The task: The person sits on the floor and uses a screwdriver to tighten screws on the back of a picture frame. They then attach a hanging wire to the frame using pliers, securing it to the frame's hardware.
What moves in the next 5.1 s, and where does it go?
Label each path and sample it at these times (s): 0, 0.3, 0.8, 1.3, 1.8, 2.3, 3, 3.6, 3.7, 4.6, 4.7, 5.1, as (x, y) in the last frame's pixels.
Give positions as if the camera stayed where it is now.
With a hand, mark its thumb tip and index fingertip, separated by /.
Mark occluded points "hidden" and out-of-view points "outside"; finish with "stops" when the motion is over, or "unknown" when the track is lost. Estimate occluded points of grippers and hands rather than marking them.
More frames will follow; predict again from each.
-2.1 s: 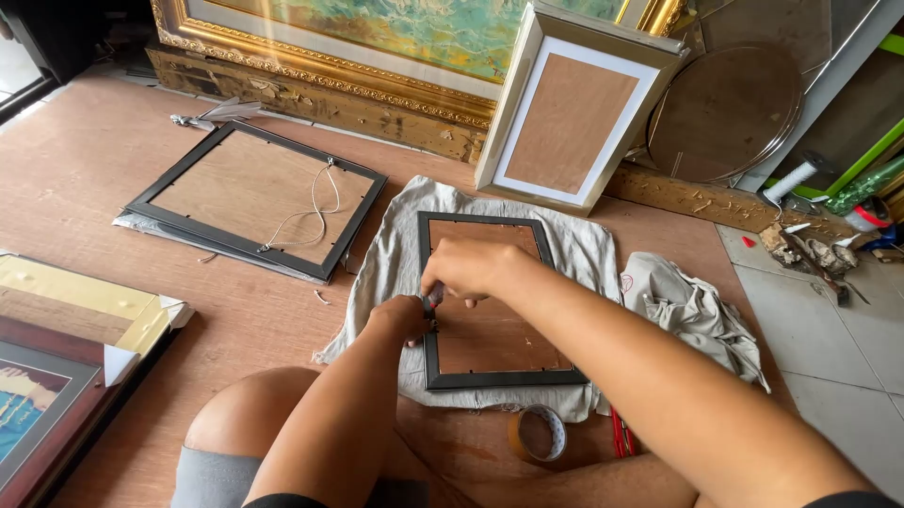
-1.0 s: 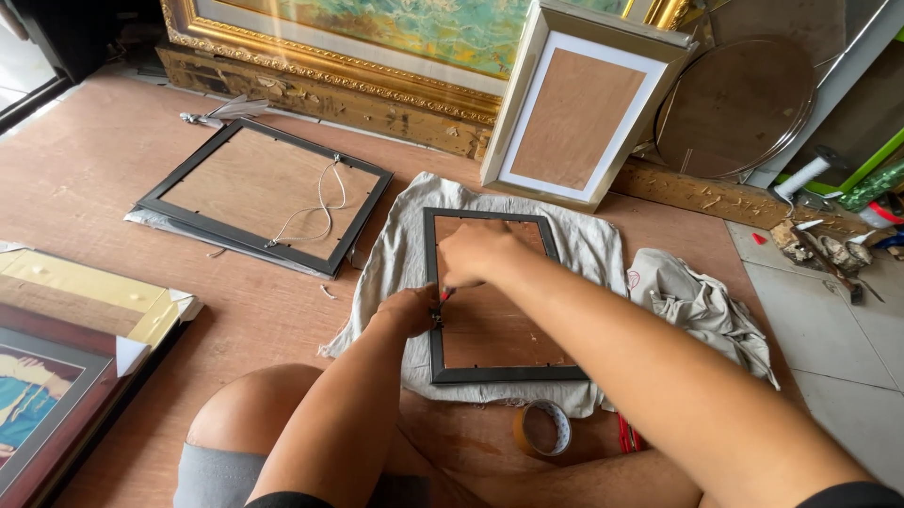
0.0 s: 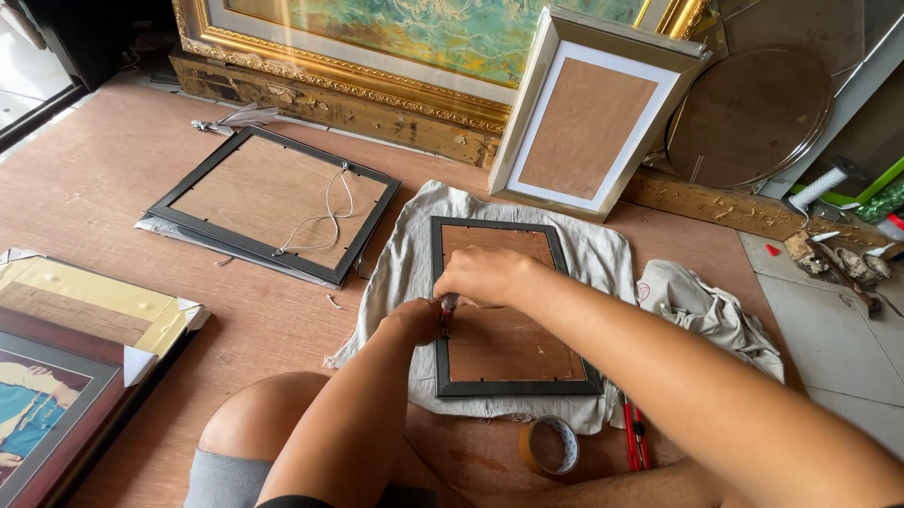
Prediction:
left hand: (445, 334)/(436, 317) (444, 333)/(443, 314) (440, 334)/(438, 317) (443, 331)/(441, 317) (441, 330)/(442, 306) (443, 335)/(435, 322) (443, 331)/(445, 321) (441, 337)/(434, 330) (440, 338)/(431, 330) (433, 342)/(419, 343) stops
right hand: (461, 300)/(447, 300) (453, 291)/(468, 299) (438, 293)/(445, 288) (471, 284)/(465, 295) (456, 305)/(466, 296) (458, 297)/(445, 302) (467, 296)/(471, 296) (466, 306)/(456, 310) (461, 303)/(447, 307) (457, 295)/(434, 303) (455, 295)/(434, 302) (455, 291)/(438, 296)

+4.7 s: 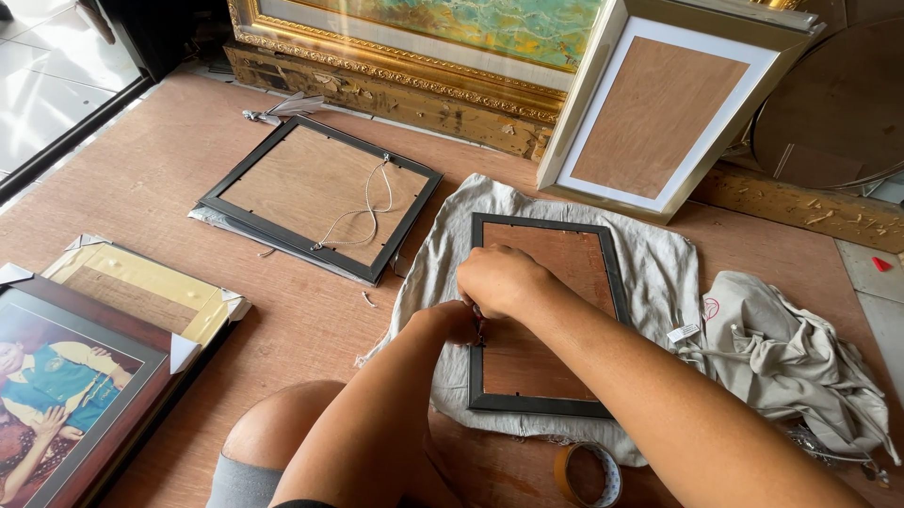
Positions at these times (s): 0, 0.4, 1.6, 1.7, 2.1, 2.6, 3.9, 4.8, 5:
red and clear screwdriver: (476, 312) (478, 310) (490, 324) (496, 325) (492, 329) (500, 319) (494, 321) stops
left hand: (471, 345)/(455, 344) (470, 346)/(460, 345) (477, 343)/(487, 326) (475, 342)/(484, 330) (477, 339)/(481, 329) stops
right hand: (494, 303)/(471, 309) (494, 298)/(476, 303) (507, 314)/(513, 325) (516, 325)/(522, 311) (507, 331)/(503, 326) (515, 312)/(497, 297) (504, 320)/(513, 314) (495, 291)/(515, 307) (509, 307)/(494, 316)

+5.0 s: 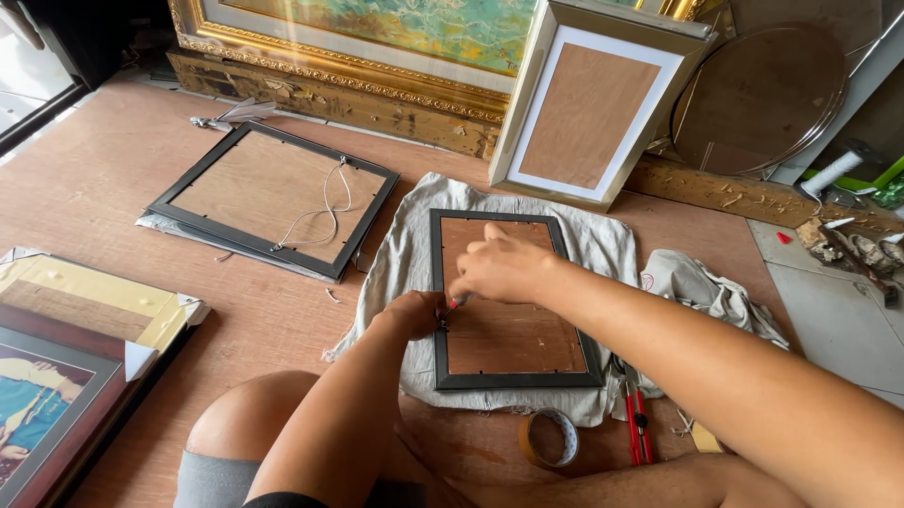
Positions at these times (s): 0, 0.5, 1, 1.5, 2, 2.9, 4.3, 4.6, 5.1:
left hand: (439, 319)/(440, 315) (437, 320)/(439, 314) (438, 322)/(435, 318) (437, 318)/(441, 312) (435, 319)/(440, 314) (437, 317)/(439, 314) (445, 335)/(428, 343) stops
right hand: (469, 287)/(456, 297) (462, 289)/(467, 288) (422, 292)/(441, 304) (464, 274)/(457, 298) (470, 294)/(473, 307) (476, 294)/(453, 282) (455, 292)/(443, 288) (464, 277)/(459, 297) (456, 296)/(459, 278)

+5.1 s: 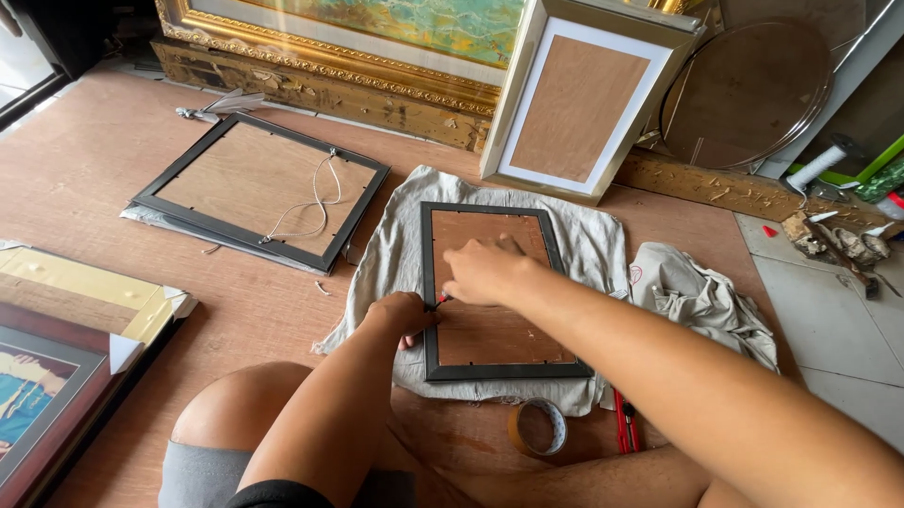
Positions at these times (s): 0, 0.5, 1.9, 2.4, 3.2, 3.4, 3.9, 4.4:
right hand: (447, 290)/(451, 272) (447, 281)/(451, 291) (437, 293)/(432, 293) (449, 282)/(442, 302) (460, 281)/(448, 299) (449, 289)/(447, 305) (453, 283)/(445, 273) (441, 275)/(450, 285)

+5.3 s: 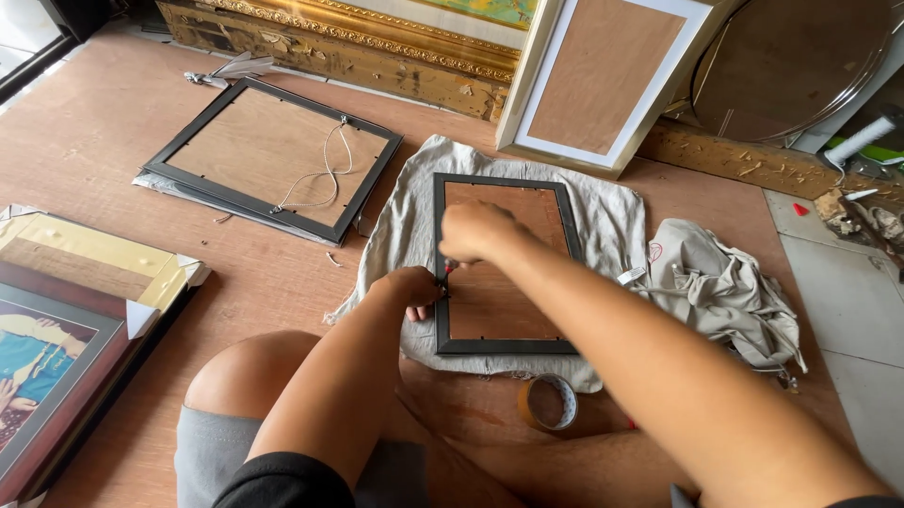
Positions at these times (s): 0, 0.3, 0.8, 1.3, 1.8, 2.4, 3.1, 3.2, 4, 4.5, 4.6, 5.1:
red and clear screwdriver: (449, 267) (454, 268) (447, 260) (438, 247) (720, 358) outside (831, 475) (777, 440) (703, 435) (685, 451) (701, 458) (701, 458)
black picture frame with reddish-brown backing: (510, 262) (510, 262) (510, 262) (510, 262) (510, 262) (523, 261) (519, 277) (521, 277) (511, 289) stops
left hand: (438, 297)/(431, 307) (432, 301)/(432, 307) (433, 298)/(427, 307) (440, 299)/(422, 308) (444, 328)/(452, 304) (421, 340)/(429, 293) (456, 300)/(427, 294) (466, 309)/(435, 299) (470, 314)/(432, 279) (516, 350)/(512, 308) (517, 354)/(514, 312) (522, 356)/(521, 316)
right hand: (451, 255)/(459, 262) (486, 256)/(461, 271) (433, 229)/(446, 250) (444, 265)/(452, 270) (650, 324)/(627, 316) (687, 378)/(689, 350) (632, 332)/(626, 346) (621, 330)/(620, 341) (586, 353)/(592, 357) (590, 359)/(608, 357) (612, 341)/(627, 337) (619, 336)/(611, 323)

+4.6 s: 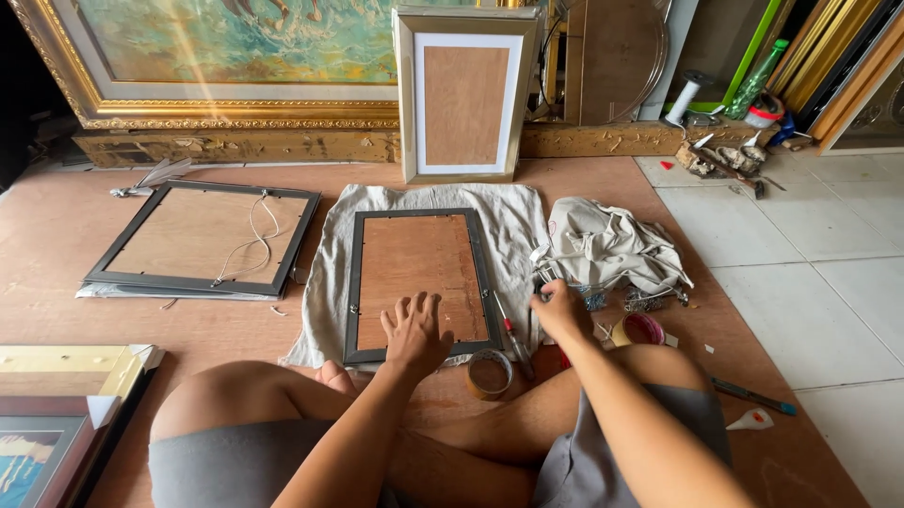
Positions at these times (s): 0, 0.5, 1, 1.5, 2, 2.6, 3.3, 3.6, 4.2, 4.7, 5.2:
white hanging cord: (541, 282) (537, 284) (466, 342) (434, 298) (465, 309) (478, 311) (467, 325) (465, 325) (473, 348) (426, 347) (422, 346)
left hand: (448, 335)/(437, 302) (454, 336)/(446, 305) (465, 310)/(461, 339) (361, 278)/(364, 289) (470, 319)/(472, 302) (468, 329)/(467, 327) (471, 328)/(475, 321) (473, 322)/(466, 330) (517, 356)/(502, 365) (488, 321)/(488, 306) (488, 319)/(485, 318)
right hand: (524, 303)/(539, 298) (529, 298)/(522, 290) (454, 348)/(456, 335) (502, 310)/(506, 311) (497, 318)/(485, 313) (487, 308)/(483, 305) (477, 322)/(469, 320) (474, 317)/(471, 315) (528, 296)/(531, 306) (503, 292)/(496, 299) (485, 305)/(486, 294)

